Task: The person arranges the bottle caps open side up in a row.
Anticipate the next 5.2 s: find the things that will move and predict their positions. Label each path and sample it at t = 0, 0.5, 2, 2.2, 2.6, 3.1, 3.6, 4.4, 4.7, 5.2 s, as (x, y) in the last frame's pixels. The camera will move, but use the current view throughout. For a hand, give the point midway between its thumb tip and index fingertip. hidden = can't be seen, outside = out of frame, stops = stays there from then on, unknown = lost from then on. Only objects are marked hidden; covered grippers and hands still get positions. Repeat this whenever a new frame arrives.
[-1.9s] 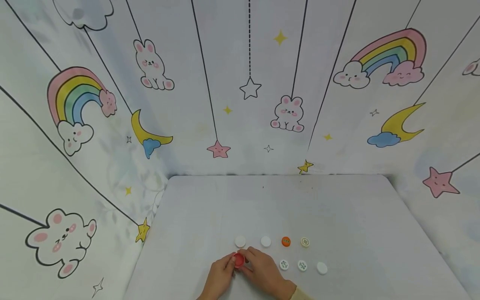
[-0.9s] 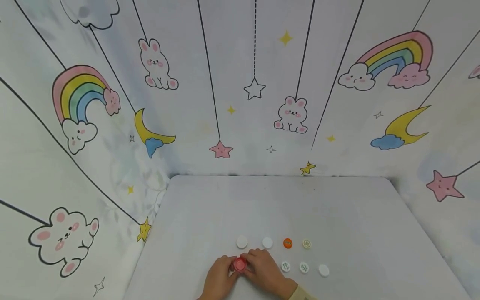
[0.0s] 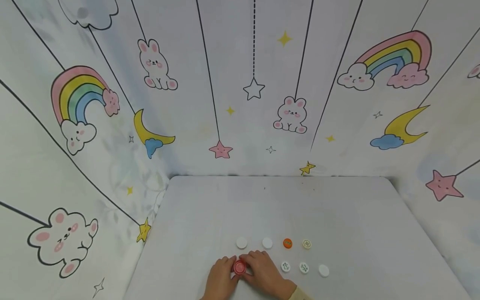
left hand: (239, 269) (239, 255) (240, 244) (241, 244) (241, 243) (241, 242) (241, 240) (240, 239) (240, 241) (241, 243)
right hand: (241, 268) (248, 252) (247, 244) stops

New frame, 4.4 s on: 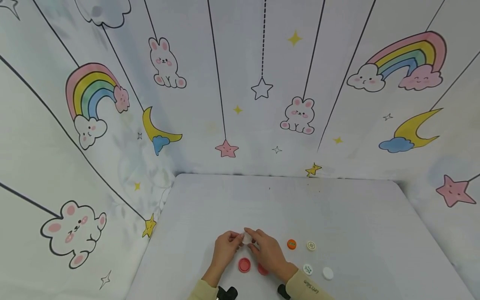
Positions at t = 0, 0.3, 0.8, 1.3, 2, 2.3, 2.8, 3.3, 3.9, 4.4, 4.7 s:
left hand: (244, 238) (245, 240) (245, 242) (245, 242) (244, 243) (244, 245) (242, 246) (242, 245) (260, 253) (265, 263) (265, 264)
right hand: (248, 239) (249, 240) (249, 241) (250, 241) (249, 243) (250, 245) (248, 246) (249, 245) (261, 252) (271, 260) (274, 262)

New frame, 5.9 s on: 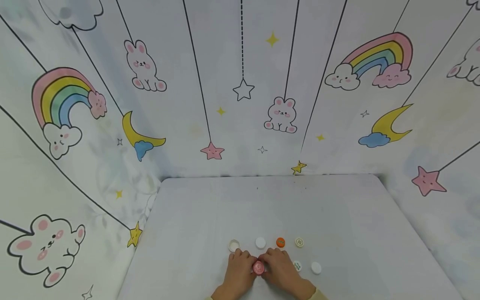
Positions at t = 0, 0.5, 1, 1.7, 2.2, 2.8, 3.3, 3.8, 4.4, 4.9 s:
left hand: (259, 269) (259, 268) (260, 263) (261, 260) (260, 259) (257, 256) (260, 260) (261, 265) stops
right hand: (261, 269) (261, 269) (263, 264) (263, 261) (262, 258) (261, 261) (264, 260) (262, 265) stops

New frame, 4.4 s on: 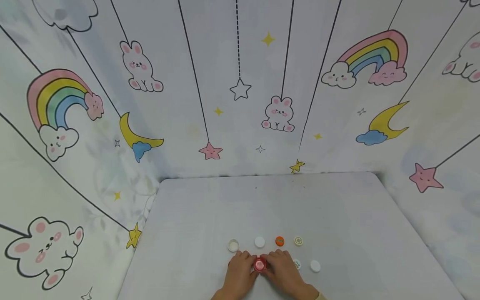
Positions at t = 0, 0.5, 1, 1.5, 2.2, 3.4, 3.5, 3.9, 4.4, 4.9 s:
left hand: (259, 266) (259, 266) (259, 259) (256, 245) (257, 244) (257, 245) (257, 245) (257, 243) stops
right hand: (261, 266) (262, 267) (264, 261) (268, 250) (266, 244) (263, 245) (263, 244) (263, 243) stops

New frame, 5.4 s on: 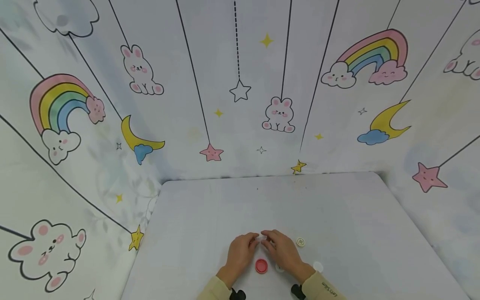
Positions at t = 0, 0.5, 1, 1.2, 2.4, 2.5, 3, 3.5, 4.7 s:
left hand: (259, 240) (259, 239) (258, 239) (259, 240) (256, 247) (257, 247) (257, 245) (268, 244) (276, 248)
right hand: (264, 239) (262, 240) (263, 241) (263, 241) (262, 248) (262, 248) (263, 247) (274, 246) (282, 247)

